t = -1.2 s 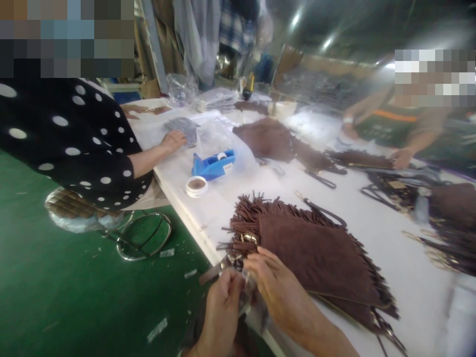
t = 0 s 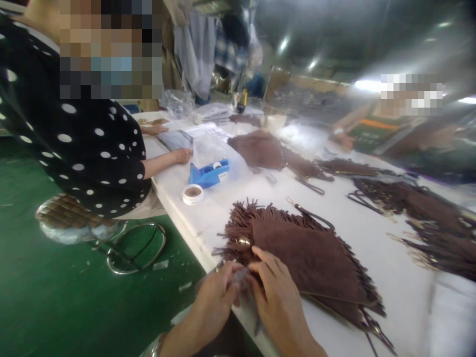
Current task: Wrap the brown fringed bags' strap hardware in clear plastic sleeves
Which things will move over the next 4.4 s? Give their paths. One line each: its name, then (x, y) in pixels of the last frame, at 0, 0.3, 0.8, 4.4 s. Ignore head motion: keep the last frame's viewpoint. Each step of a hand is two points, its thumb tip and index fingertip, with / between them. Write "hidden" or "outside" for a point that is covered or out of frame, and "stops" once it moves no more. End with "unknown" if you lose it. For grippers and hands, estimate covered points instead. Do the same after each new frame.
clear plastic sleeve with brown bag strap: (241, 282) (239, 285) (235, 309) (247, 316)
left hand: (239, 284)/(245, 271) (242, 285)/(241, 279) (243, 293)/(237, 295) (247, 301)/(241, 302)
right hand: (257, 277)/(251, 272) (256, 272)/(251, 275) (252, 315)/(247, 305) (278, 341)/(269, 344)

